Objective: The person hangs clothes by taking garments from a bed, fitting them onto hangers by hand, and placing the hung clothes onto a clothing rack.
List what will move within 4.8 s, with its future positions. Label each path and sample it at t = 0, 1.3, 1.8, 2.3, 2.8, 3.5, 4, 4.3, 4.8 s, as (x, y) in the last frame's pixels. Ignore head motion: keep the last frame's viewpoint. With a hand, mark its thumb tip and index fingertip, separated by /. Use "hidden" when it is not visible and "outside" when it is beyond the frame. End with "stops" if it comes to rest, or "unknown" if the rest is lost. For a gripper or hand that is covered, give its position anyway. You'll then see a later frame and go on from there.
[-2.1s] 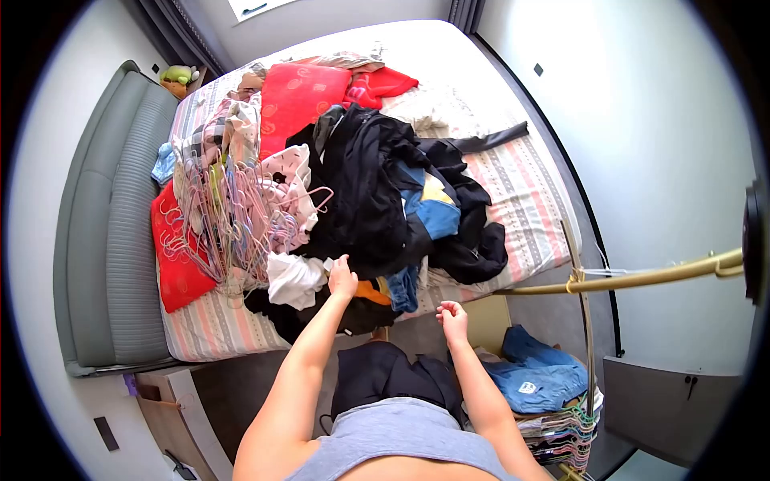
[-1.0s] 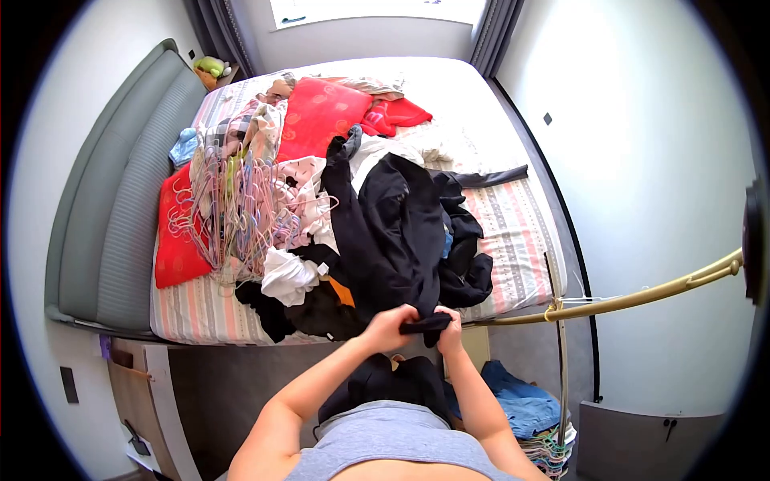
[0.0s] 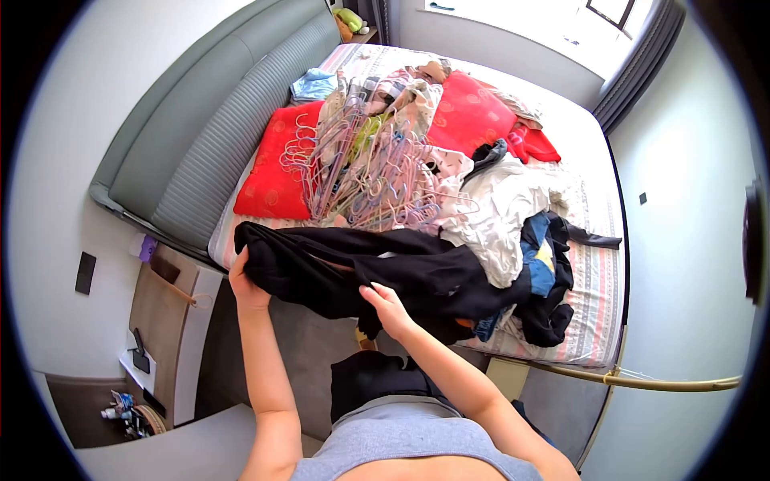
black long-sleeved top: (373, 274) (340, 240) (350, 260) (365, 285) (387, 294) (393, 298) (391, 321) (351, 298) (352, 303)
pale green hanger: hidden (346, 213) (347, 215) (377, 253) (429, 296) (464, 317) (460, 296) (409, 281) (358, 288)
left hand: (249, 247)/(262, 232) (286, 248)/(285, 244) (342, 237)/(340, 225) (375, 234)/(376, 244) (346, 247)/(347, 234) (451, 315)/(448, 305) (410, 292)/(404, 284) (337, 261)/(337, 254) (295, 273)/(298, 270)
right hand: (363, 288)/(355, 289) (356, 210)/(355, 218) (362, 208)/(356, 211) (372, 261)/(377, 237) (457, 294)/(450, 296) (470, 304)/(462, 312) (418, 318)/(428, 304) (372, 325)/(374, 306) (411, 332)/(420, 325)

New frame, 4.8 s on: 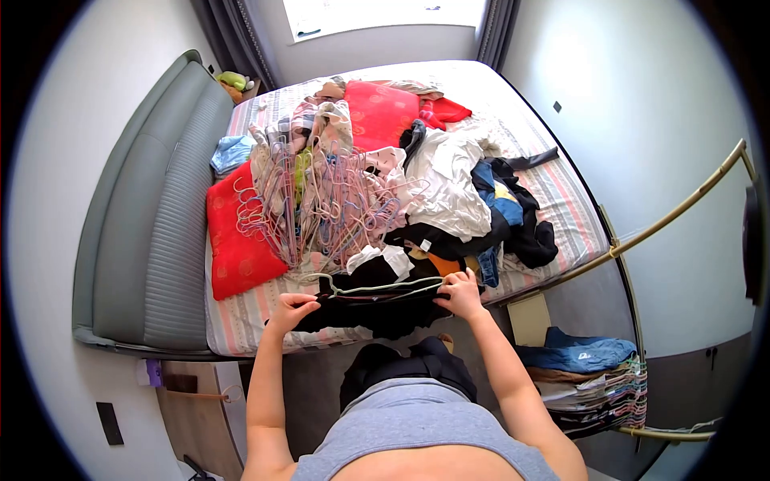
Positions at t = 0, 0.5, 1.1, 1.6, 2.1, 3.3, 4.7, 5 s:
black long-sleeved top: (375, 308) (386, 307) (411, 314) (465, 346) (499, 325) (561, 332) (579, 344) (579, 344)
pale green hanger: (375, 289) (376, 282) (422, 293) (516, 330) (581, 367) (616, 323) (620, 362) (620, 362)
left hand: (316, 304)/(317, 301) (324, 292)/(325, 290) (400, 298)/(397, 291) (497, 295)/(498, 293) (583, 362)/(587, 360) (615, 318)/(617, 318) (573, 305)/(573, 304) (495, 253)/(492, 244)
right hand: (437, 303)/(441, 293) (456, 295)/(462, 290) (438, 314)/(445, 301) (525, 350)/(528, 355) (585, 375)/(581, 376) (620, 320)/(619, 318) (595, 313)/(598, 304) (556, 275)/(554, 269)

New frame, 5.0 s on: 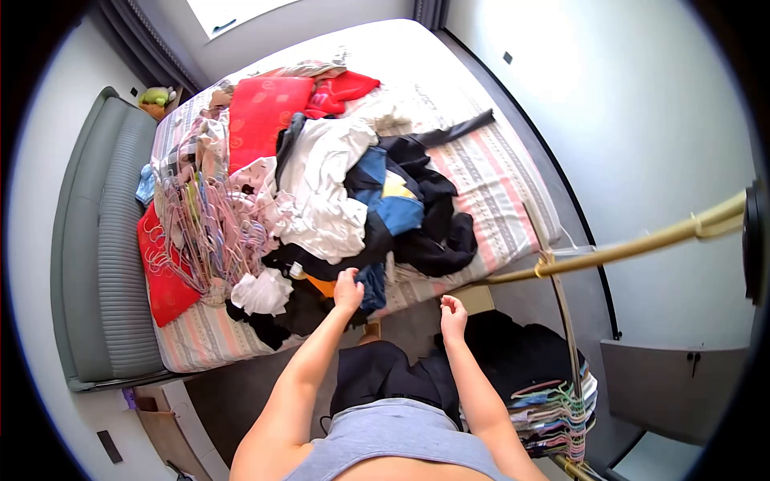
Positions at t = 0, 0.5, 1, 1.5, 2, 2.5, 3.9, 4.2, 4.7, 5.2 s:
white T-shirt: (322, 186) (324, 182) (341, 209) (342, 231) (294, 270) (196, 332) (223, 303) (220, 302) (229, 307) (214, 317)
blue hanger: hidden hidden hidden hidden hidden hidden (221, 247) (221, 242) (240, 259) (186, 304)
left hand: (358, 282)/(356, 270) (329, 237)/(328, 234) (380, 277)/(385, 271) (365, 312)/(366, 310) (244, 328)/(241, 326) (155, 340)/(148, 335) (190, 307)/(191, 301) (187, 310)/(187, 302) (191, 304)/(191, 297) (169, 316)/(163, 304)
right hand: (445, 305)/(443, 297) (395, 274)/(394, 267) (392, 269)/(391, 262) (363, 318)/(367, 300) (262, 335)/(258, 332) (175, 331)/(172, 327) (230, 219)/(233, 216) (225, 215)/(225, 218) (253, 222)/(243, 225) (194, 289)/(200, 294)

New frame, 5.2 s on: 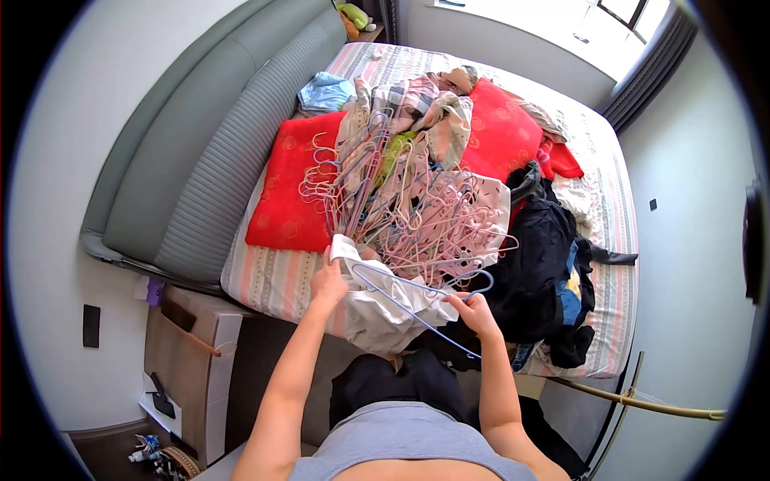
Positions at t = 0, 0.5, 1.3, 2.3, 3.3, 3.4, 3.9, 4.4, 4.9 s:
white T-shirt: (385, 307) (385, 273) (459, 349) (507, 399) (517, 404) (509, 408) (521, 433) (551, 434) (535, 445)
blue hanger: (421, 303) (440, 324) (569, 438) (561, 445) (561, 455) (551, 447) (583, 457) (581, 472) (563, 479)
left hand: (339, 280)/(334, 258) (416, 354)/(431, 332) (541, 423)/(539, 415) (560, 426)/(562, 420) (576, 402)/(592, 396) (570, 409)/(586, 404) (563, 450)/(574, 446) (573, 474)/(580, 470) outside/(569, 477)
right hand: (450, 297)/(445, 303) (428, 321)/(427, 317) (530, 427)/(541, 423) outside/(543, 480) (550, 468)/(559, 465) (543, 461)/(546, 457) (576, 463)/(577, 459) (579, 473)/(580, 471) outside/(562, 480)

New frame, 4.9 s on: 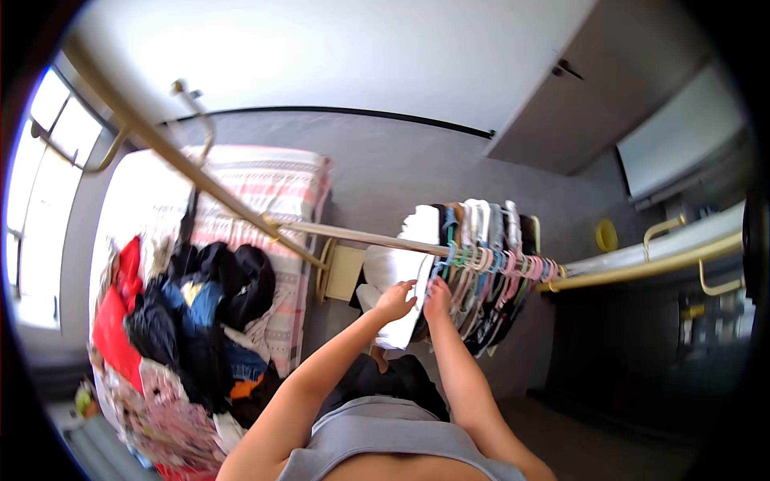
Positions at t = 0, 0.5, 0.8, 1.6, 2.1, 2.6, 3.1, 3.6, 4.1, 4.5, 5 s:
dark navy top: (174, 351) (174, 351) (174, 351) (171, 364) (196, 385) (205, 419) (203, 456) (212, 473) (218, 466) stops
pink hanger: hidden hidden hidden hidden hidden hidden hidden hidden (196, 434) (192, 430) (165, 426)
left hand: (416, 299)/(415, 281) (294, 332)/(291, 323) (216, 376)/(202, 374) (170, 384)/(169, 377) (202, 423)/(201, 417) (214, 472)/(213, 469) outside outside outside outside outside
right hand: (432, 281)/(432, 275) (325, 301)/(322, 295) (253, 336)/(248, 332) (199, 377)/(200, 369) (217, 385)/(218, 384) (225, 461)/(226, 457) outside outside (196, 438)/(197, 427) (194, 432)/(202, 432) (169, 423)/(177, 430)

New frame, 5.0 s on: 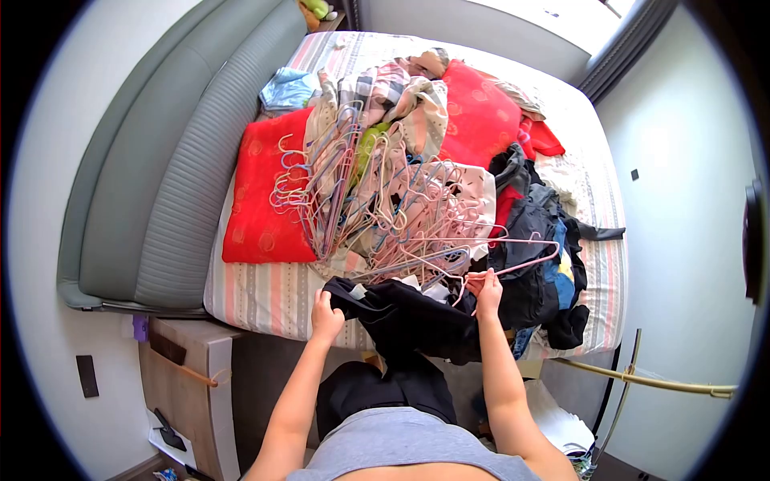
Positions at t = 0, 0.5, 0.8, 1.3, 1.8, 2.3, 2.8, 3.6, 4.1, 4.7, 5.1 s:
dark navy top: (409, 319) (389, 326) (377, 327) (399, 346) (486, 390) (503, 420) (527, 435) (533, 422) (525, 431) (530, 451) (556, 449)
pink hanger: (481, 255) (493, 296) (434, 362) (431, 391) (502, 424) (537, 446) (567, 455) (558, 408) (548, 439) (567, 456) (585, 444)
left hand: (332, 308)/(329, 295) (323, 300)/(326, 288) (333, 289)/(333, 272) (391, 327)/(403, 318) (493, 410)/(507, 401) (518, 436)/(522, 429) (553, 452)/(559, 448) (552, 395)/(555, 391) (559, 372)/(557, 368) (554, 427)/(566, 420) (569, 448)/(572, 442)
right hand: (492, 269)/(477, 274) (508, 295)/(492, 296) (444, 322)/(423, 331) (425, 363)/(411, 365) (496, 405)/(491, 420) (562, 419)/(553, 425) (534, 444)/(542, 439) (531, 453)/(538, 451) (537, 451)/(538, 451) (550, 464)/(547, 461) (573, 449)/(573, 443)

